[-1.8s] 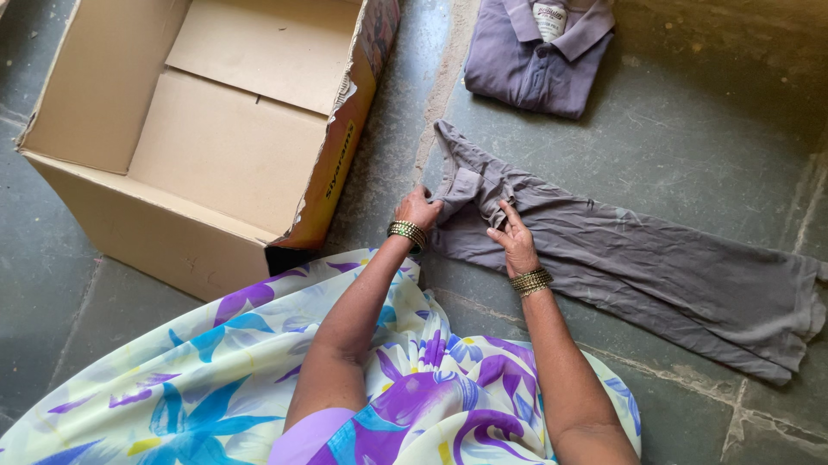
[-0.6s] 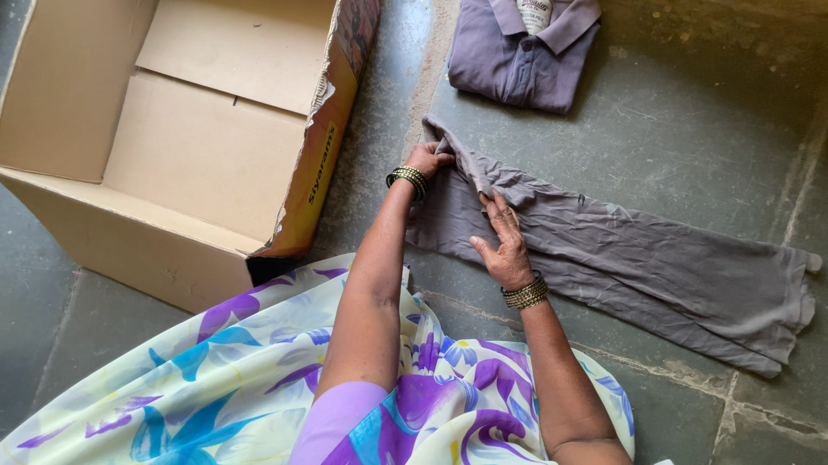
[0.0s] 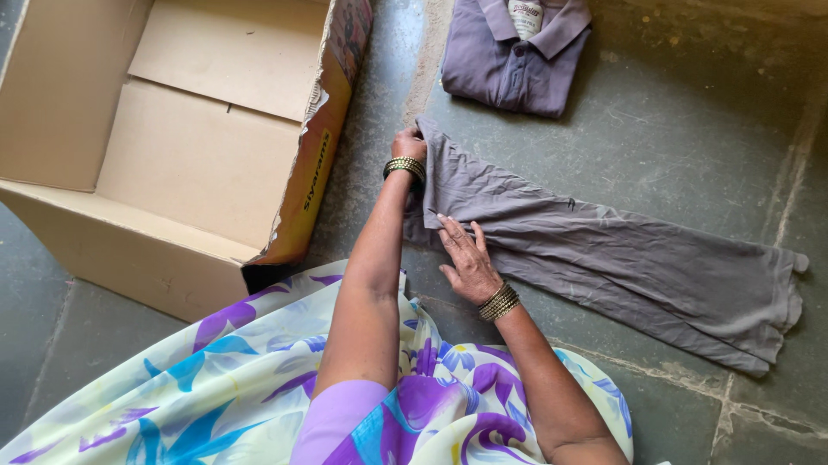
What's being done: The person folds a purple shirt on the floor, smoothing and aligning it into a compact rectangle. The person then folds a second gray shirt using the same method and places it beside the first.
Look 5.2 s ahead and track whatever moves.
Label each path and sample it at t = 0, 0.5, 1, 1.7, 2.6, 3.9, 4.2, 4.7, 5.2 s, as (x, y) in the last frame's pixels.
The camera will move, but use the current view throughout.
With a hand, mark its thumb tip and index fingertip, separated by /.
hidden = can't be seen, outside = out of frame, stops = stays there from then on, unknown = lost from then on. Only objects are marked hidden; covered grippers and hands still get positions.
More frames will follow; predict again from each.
gray printed shirt: (602, 257) (604, 257) (602, 258) (602, 260) (597, 259) (580, 249) (578, 250) (578, 267) (577, 263)
left hand: (429, 135)/(423, 134) (428, 209)/(430, 204) (435, 207)/(415, 204) (381, 202)/(380, 189) (390, 229)/(384, 209) (463, 245)/(469, 225) (453, 237)/(459, 222) (452, 244)/(458, 234) (501, 203)/(503, 172)
right hand: (442, 271)/(440, 232) (452, 262)/(448, 240) (503, 240)/(502, 222) (506, 249)/(507, 218) (502, 242)/(507, 220) (706, 342)/(716, 327) (721, 337)/(735, 324) (745, 356)/(744, 346) (662, 275)/(713, 265)

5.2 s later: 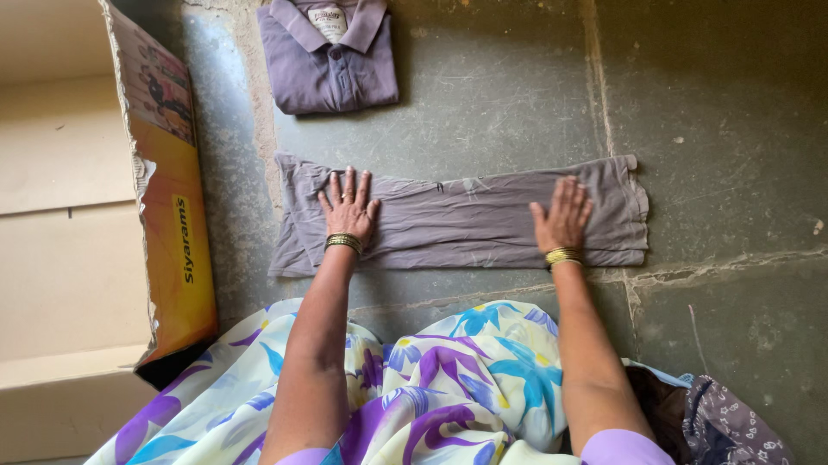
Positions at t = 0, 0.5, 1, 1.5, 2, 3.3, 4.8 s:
gray printed shirt: (463, 223) (462, 228) (464, 231) (392, 225) (370, 230) (358, 229) (354, 225)
left hand: (375, 200)/(365, 173) (352, 229)/(344, 190) (357, 257)/(353, 244) (348, 239)/(351, 235) (297, 236)/(295, 218) (420, 171)/(420, 162) (401, 151)/(394, 142)
right hand: (533, 203)/(565, 177) (602, 216)/(654, 213) (578, 204)/(592, 210) (354, 352)/(357, 337) (369, 318)/(364, 301) (443, 255)/(463, 255) (446, 233)/(453, 224)

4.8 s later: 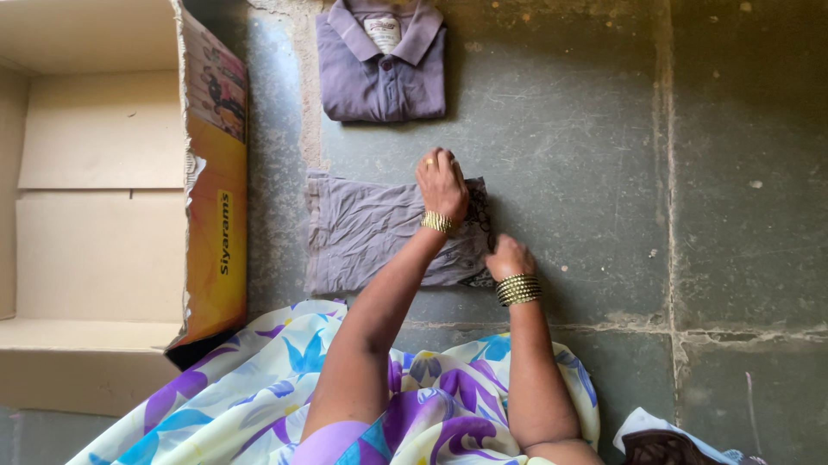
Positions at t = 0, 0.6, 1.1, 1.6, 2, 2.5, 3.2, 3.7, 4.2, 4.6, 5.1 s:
gray printed shirt: (399, 234) (398, 239) (400, 239) (397, 239) (407, 243) (446, 250) (402, 242) (401, 234) stops
left hand: (456, 166)/(451, 156) (423, 228)/(413, 197) (367, 217)/(349, 190) (335, 220)/(302, 199) (390, 235)/(373, 208) (425, 233)/(418, 212) (354, 230)/(367, 222) (364, 185)/(368, 184) (376, 237)/(355, 219) (398, 240)/(402, 209) (419, 212)/(408, 179)
right hand: (490, 255)/(499, 246) (424, 242)/(437, 208) (423, 242)/(434, 208) (449, 226)/(466, 198) (475, 239)/(489, 229) (493, 237)/(514, 227) (454, 245)/(460, 244) (420, 287)/(406, 242) (409, 257)/(410, 217) (410, 264)/(423, 215) (418, 296)/(424, 243)

